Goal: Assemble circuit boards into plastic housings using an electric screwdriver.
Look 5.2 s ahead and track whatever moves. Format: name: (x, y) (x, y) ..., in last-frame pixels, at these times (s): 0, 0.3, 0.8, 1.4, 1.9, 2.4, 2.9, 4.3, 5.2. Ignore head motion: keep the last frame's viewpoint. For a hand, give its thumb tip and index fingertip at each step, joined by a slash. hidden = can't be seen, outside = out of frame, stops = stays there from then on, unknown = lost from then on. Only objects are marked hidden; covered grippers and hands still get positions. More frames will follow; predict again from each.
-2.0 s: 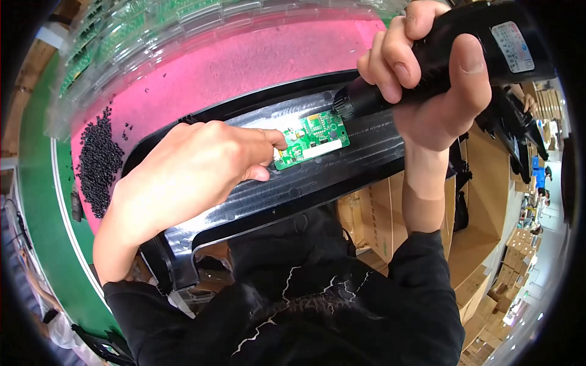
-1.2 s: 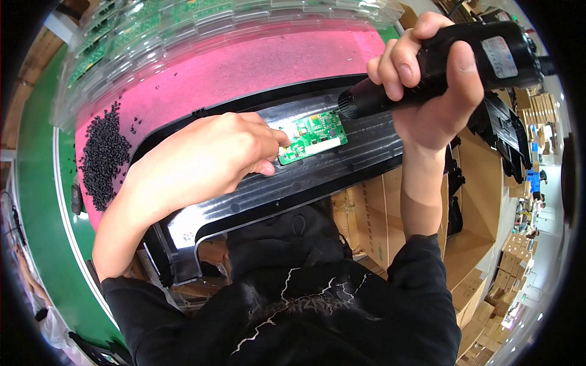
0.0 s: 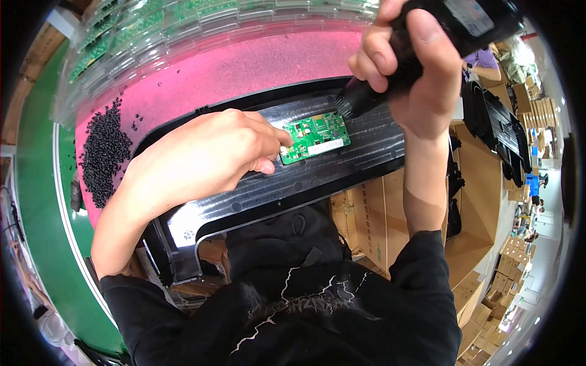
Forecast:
black electric screwdriver: (412, 50) (439, 65) (448, 147) (447, 174) (448, 171) (472, 175) (480, 133) (450, 84) (466, 151)
green circuit board: (315, 138) (315, 139) (321, 128) (321, 128) (321, 128) (321, 128) (321, 132) (319, 139) (313, 147)
left hand: (266, 164)/(253, 156) (266, 164)/(251, 156) (283, 174)/(272, 160) (305, 178)/(308, 152) (299, 170)/(294, 156) (338, 170)/(322, 149) (304, 155)/(295, 114) (290, 160)/(284, 123) (310, 144)/(309, 128)
right hand: (383, 4)/(372, 13) (468, 46)/(414, 29) (551, 204)/(539, 118) (542, 243)/(550, 160) (541, 263)/(552, 196) (531, 239)/(541, 187) (531, 193)/(513, 116) (459, 75)/(415, 45) (562, 194)/(540, 115)

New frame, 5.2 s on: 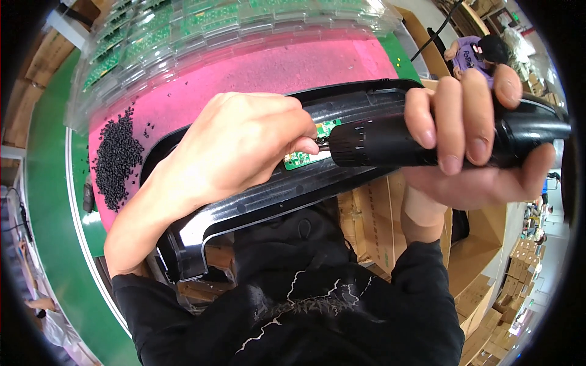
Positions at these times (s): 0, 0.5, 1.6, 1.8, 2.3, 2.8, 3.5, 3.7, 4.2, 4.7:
black electric screwdriver: (444, 140) (450, 154) (387, 85) (368, 70) (379, 99) (410, 128) (382, 125) (378, 120) (414, 160) (455, 125)
left hand: (305, 146)/(302, 130) (305, 139)/(313, 121) (269, 99)/(266, 108) (267, 97)/(255, 106) (271, 138)/(270, 126) (297, 144)/(296, 126) (283, 101)/(264, 105) (281, 117)/(272, 105) (302, 155)/(298, 140) (289, 143)/(293, 121)
right hand: (555, 173)/(515, 91) (547, 256)/(553, 175) (454, 107)/(338, 37) (341, 69)/(296, 49) (501, 116)/(398, 44) (554, 180)/(500, 79) (406, 162)/(316, 93) (351, 180)/(287, 97) (539, 256)/(518, 127) (523, 146)/(445, 75)

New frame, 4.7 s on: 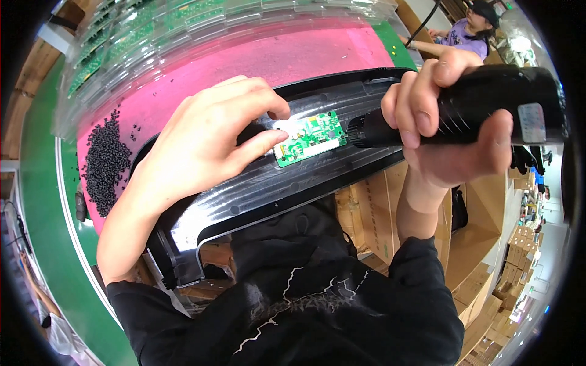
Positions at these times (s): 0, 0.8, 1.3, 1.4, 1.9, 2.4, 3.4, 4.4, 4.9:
black electric screwdriver: (453, 112) (419, 68) (377, 39) stops
black plastic housing: (293, 176) (293, 176) (279, 156) (281, 160) (25, 249) (45, 256) (65, 294) stops
green circuit board: (311, 138) (311, 138) (301, 147) (295, 154) hidden (46, 277) (66, 303) stops
black plastic housing: hidden hidden hidden hidden (503, 122) (498, 119) (301, 158) (282, 165) (282, 165)
green circuit board: hidden hidden hidden hidden hidden hidden hidden (157, 44) (337, 109)
left hand: (275, 136)/(278, 113) (257, 105)/(259, 73) (178, 156)/(169, 144) (154, 179)/(152, 168) (67, 294)/(49, 275) (51, 286)/(56, 269) (220, 131)/(209, 120) (166, 97)/(133, 53) (262, 123)/(263, 59)
right hand: (528, 135)/(439, 56) (439, 24)/(420, 25) (518, 106)/(527, 99) (517, 123)/(526, 115) (494, 141)/(503, 124) (507, 145)/(514, 134) (273, 186)/(246, 174) (224, 27)/(206, 14) (371, 124)/(389, 64)

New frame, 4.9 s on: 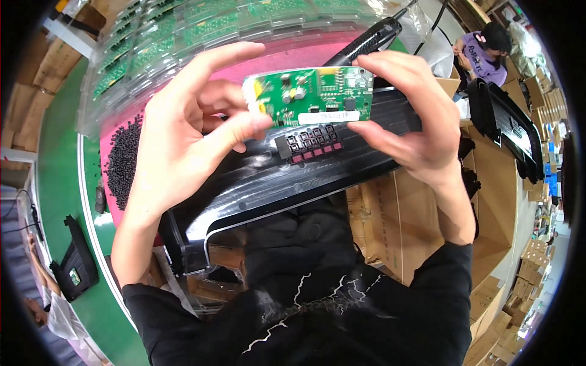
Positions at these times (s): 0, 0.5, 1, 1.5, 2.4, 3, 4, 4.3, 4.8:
black electric screwdriver: (368, 42) (368, 42) (368, 42) (368, 42) (344, 10) (388, 82) (376, 40) (357, 40) (369, 86)
green circuit board: (309, 96) (306, 141) (304, 139) (281, 135) (281, 135) (281, 135) (301, 122) (300, 123) (282, 126)
left hand: (259, 115)/(261, 65) (266, 173)/(269, 133) (265, 173)/(267, 135) (152, 112)/(148, 100) (152, 99)/(151, 96) (257, 107)/(261, 95) (243, 133)/(275, 122) (237, 136)/(276, 124) (254, 115)/(266, 104)
right hand: (359, 118)/(362, 60) (341, 158)/(329, 117) (340, 156)/(330, 116) (410, 85)/(410, 59) outside (554, 130)/outside (445, 32)/(349, 16) (395, 40)/(327, 30) (492, 90)/(407, 17)

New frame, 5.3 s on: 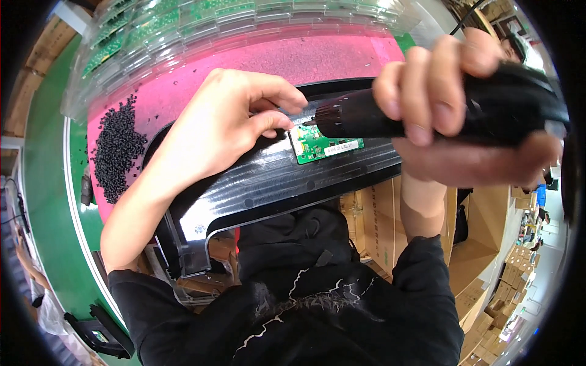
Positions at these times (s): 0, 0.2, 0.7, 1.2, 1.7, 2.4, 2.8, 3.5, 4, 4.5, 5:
black electric screwdriver: (435, 108) (421, 82) (369, 50) (411, 120) (438, 168) (406, 159) (377, 145) (412, 173) (444, 191) (466, 189) (475, 122)
green circuit board: (328, 145) (328, 145) (328, 145) (328, 145) (328, 145) (328, 145) (328, 145) (328, 145) (328, 145) (328, 145) (341, 141)
left hand: (288, 117)/(300, 103) (285, 113)/(290, 100) (267, 115)/(274, 92) (291, 141)/(308, 107) (294, 124)/(302, 120) (288, 114)/(290, 104) (281, 123)/(279, 113) (248, 157)/(250, 152) (317, 171)/(304, 151) (326, 191)/(327, 149) (289, 168)/(308, 134)
right hand: (542, 200)/(486, 69) (522, 143)/(391, 43) (416, 54)/(285, 48) (554, 184)/(513, 94) (546, 259)/(499, 123) (510, 249)/(409, 114) (465, 284)/(334, 122) (482, 272)/(350, 115) (553, 258)/(549, 169) (544, 270)/(529, 150) (532, 157)/(462, 88)

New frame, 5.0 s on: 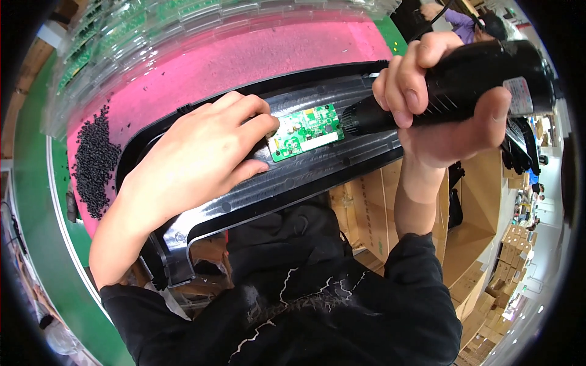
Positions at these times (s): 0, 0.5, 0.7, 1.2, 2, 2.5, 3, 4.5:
black electric screwdriver: (449, 91) (430, 62) (409, 33) (395, 31) stops
black plastic housing: (288, 169) (288, 169) (284, 163) (302, 136) (32, 234) (48, 280) hidden hidden
green circuit board: (306, 132) (305, 136) (312, 143) (286, 137) (21, 240) (48, 294) hidden hidden
black plastic housing: hidden hidden hidden (526, 142) (506, 121) (533, 110) (310, 137) (293, 159)
left hand: (252, 165)/(267, 127) (257, 167)/(268, 130) (257, 155)/(268, 125) (156, 148)/(139, 144) (41, 271)/(41, 255) (39, 286)/(39, 294) unknown
right hand: (524, 128)/(427, 53) (474, 19)/(410, 15) (449, 21)/(432, 24) (518, 125)/(532, 115) (520, 148)/(526, 138) (527, 163)/(537, 148) (316, 215)/(281, 212) (153, 1)/outside

